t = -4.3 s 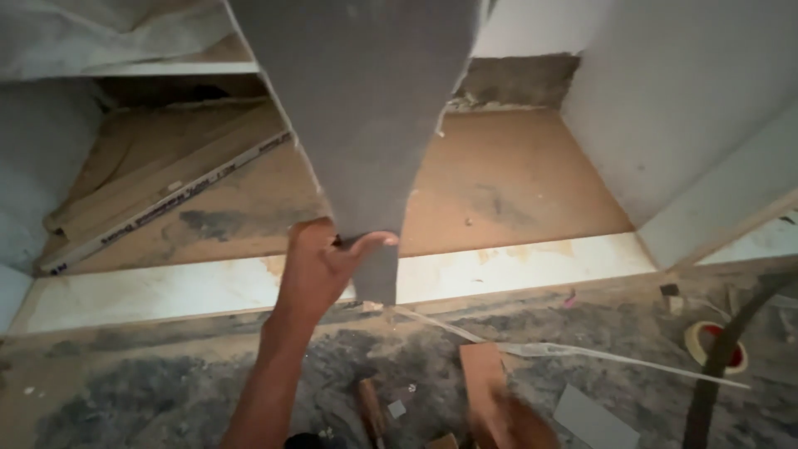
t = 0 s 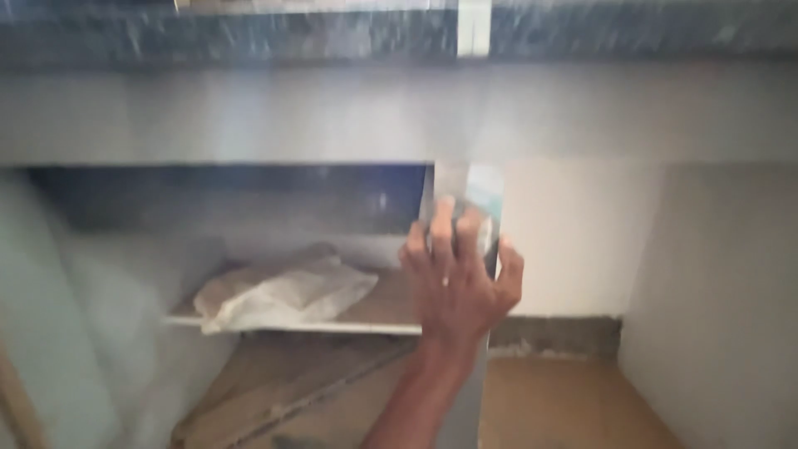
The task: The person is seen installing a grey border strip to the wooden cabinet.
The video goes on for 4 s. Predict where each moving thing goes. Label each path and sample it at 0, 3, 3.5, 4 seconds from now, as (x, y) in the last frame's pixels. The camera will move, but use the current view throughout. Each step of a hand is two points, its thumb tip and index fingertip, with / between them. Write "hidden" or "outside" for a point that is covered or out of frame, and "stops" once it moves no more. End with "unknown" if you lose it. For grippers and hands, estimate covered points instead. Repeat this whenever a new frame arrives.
long grey laminate border strip: (468, 349) (451, 367) (457, 364) (457, 356)
left hand: (503, 237)/(474, 207) (494, 289)/(473, 225) (491, 306)/(476, 243) (498, 316)/(481, 256)

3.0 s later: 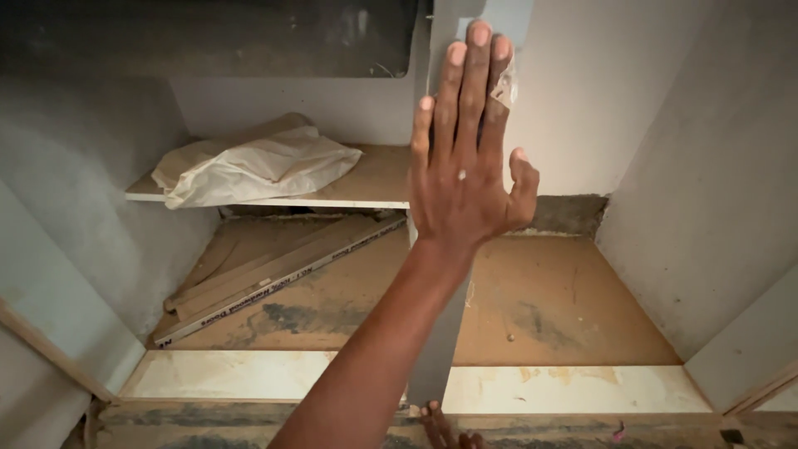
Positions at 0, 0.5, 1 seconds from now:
left hand: (510, 145)/(495, 52) (501, 169)/(494, 82) (508, 181)/(497, 103)

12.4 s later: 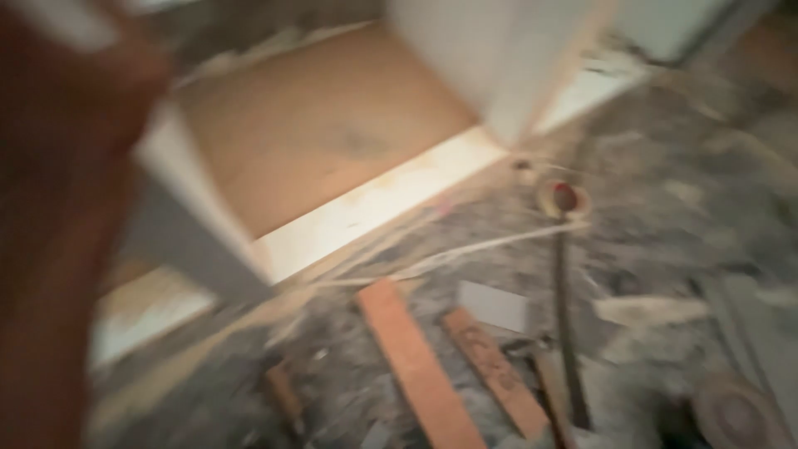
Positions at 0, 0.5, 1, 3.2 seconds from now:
long grey laminate border strip: (168, 231) (325, 247) (248, 233) (47, 141)
left hand: outside (546, 78)/(493, 51) (256, 72)/(168, 25) (261, 239)/(163, 222)

